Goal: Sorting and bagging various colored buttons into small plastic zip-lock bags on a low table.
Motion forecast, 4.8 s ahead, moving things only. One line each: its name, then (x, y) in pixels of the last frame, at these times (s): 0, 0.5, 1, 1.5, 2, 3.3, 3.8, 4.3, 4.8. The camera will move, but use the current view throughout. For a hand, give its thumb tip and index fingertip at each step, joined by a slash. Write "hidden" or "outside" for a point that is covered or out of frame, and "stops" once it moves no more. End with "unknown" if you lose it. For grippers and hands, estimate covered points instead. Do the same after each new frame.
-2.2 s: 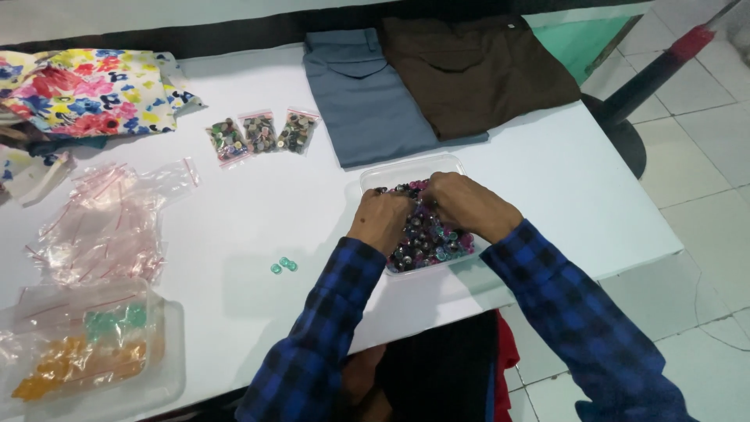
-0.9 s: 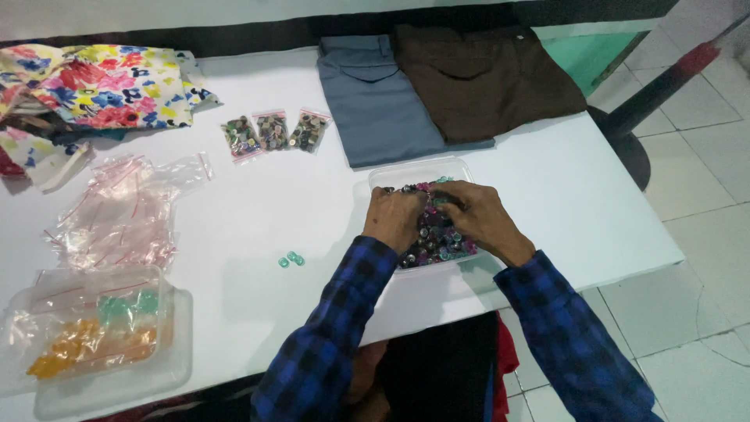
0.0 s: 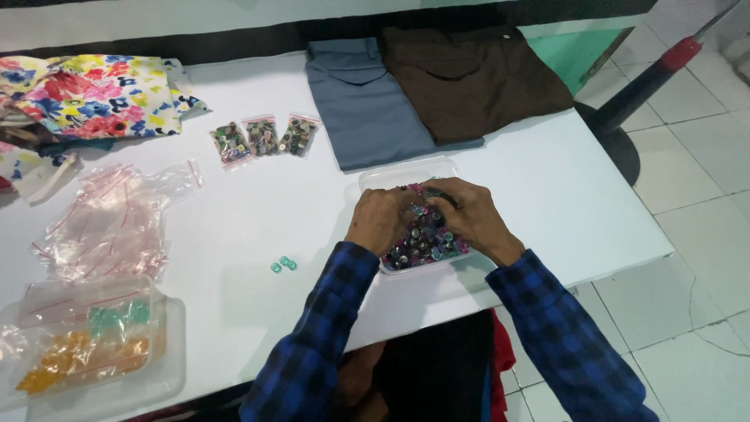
small bunch of teal buttons: hidden (434, 194) (418, 195) (418, 198) (416, 200) (386, 210) (268, 280) (273, 276) (277, 270)
left hand: (410, 214)/(417, 204) (412, 208)/(419, 203) (419, 203)/(422, 189) (413, 204)/(418, 191) (411, 209)/(418, 194) (388, 213)/(385, 205) (264, 288)/(257, 281) (270, 288)/(260, 273) (274, 285)/(267, 266)
right hand: (431, 200)/(424, 183) (432, 201)/(427, 183) (439, 199)/(433, 187) (438, 191)/(430, 192) (430, 208)/(427, 195) (403, 214)/(397, 202) (291, 278)/(285, 270) (284, 285)/(280, 260) (288, 280)/(285, 253)

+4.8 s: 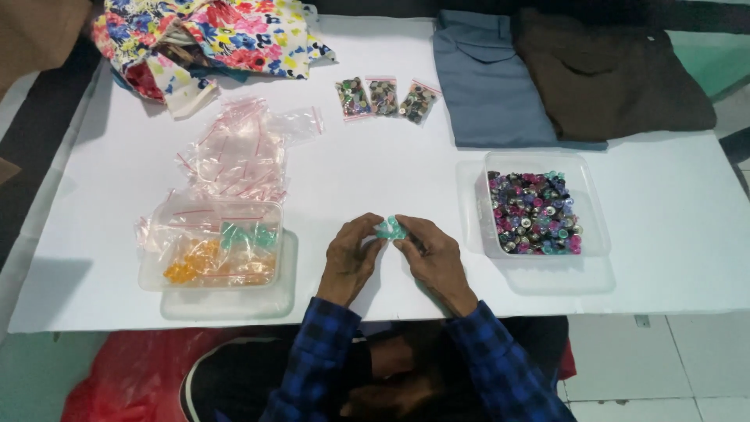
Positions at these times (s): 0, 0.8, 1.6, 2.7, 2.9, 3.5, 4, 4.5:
small bunch of teal buttons: (390, 230) (412, 240) (412, 240) (387, 231) (384, 233) (381, 228) stops
empty clear zip-lock bag: (300, 123) (300, 123) (300, 123) (300, 123) (300, 123) (300, 123) (287, 111) (296, 123)
left hand: (384, 243)/(382, 224) (516, 224)/(525, 216) (535, 195)/(540, 187) (375, 241)/(376, 230) (375, 243)/(378, 231) (325, 207)/(322, 186) (339, 206)/(320, 173) (330, 201)/(315, 178)
right hand: (397, 242)/(399, 216) (570, 201)/(556, 188) (554, 203)/(545, 186) (391, 241)/(390, 216) (391, 239)/(386, 220) (362, 200)/(359, 182) (296, 126)/(294, 104) (306, 115)/(303, 113)

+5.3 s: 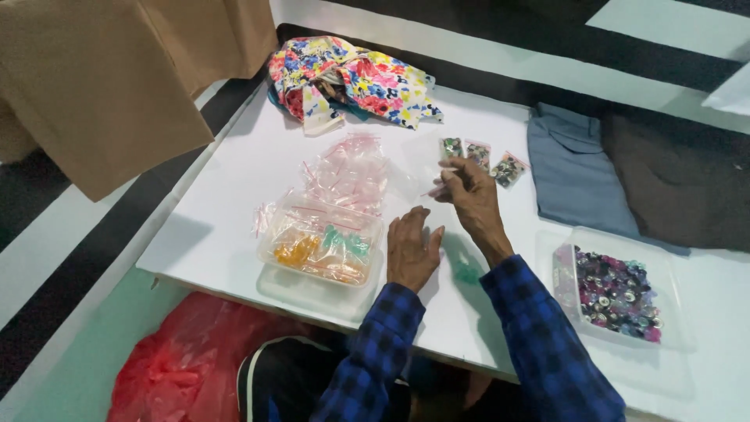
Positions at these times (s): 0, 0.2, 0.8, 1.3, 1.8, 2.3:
empty clear zip-lock bag: (420, 182) (434, 215) (462, 252) (470, 260) (472, 280) (466, 291)
left hand: (442, 226)/(429, 211) (435, 225)/(425, 214) (487, 265)/(471, 251) (496, 275)/(476, 255) (515, 291)/(511, 284) (460, 307)/(480, 290)
right hand: (448, 172)/(442, 162) (463, 213)/(458, 206) (494, 267)/(489, 264) (506, 284)/(502, 273) (509, 302)/(503, 283) (518, 332)/(498, 299)

